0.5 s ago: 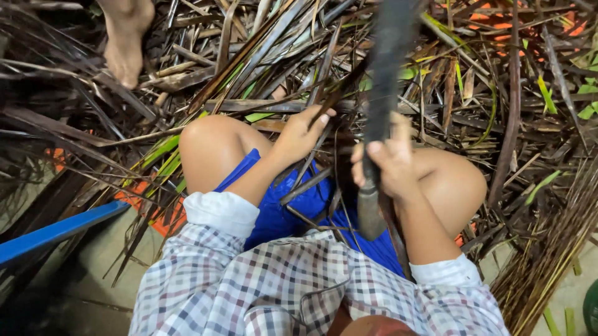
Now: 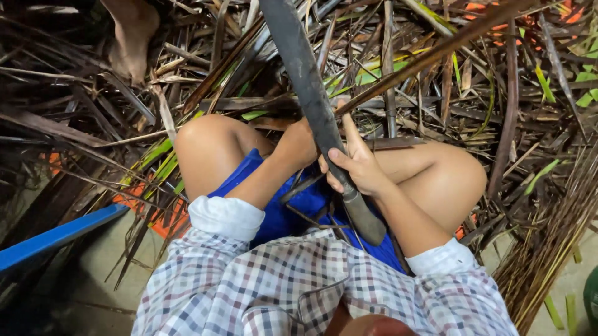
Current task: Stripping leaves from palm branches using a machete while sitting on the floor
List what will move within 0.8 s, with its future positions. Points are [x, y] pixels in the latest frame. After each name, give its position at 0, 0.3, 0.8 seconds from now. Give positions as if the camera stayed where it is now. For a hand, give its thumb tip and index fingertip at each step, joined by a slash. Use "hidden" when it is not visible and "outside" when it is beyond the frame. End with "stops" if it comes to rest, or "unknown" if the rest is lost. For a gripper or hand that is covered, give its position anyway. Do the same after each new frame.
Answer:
long dry brown palm leaf: [435, 54] [450, 61] [389, 58]
left hand: [328, 123]/[332, 127] [330, 119]/[331, 130] [316, 130]/[308, 139]

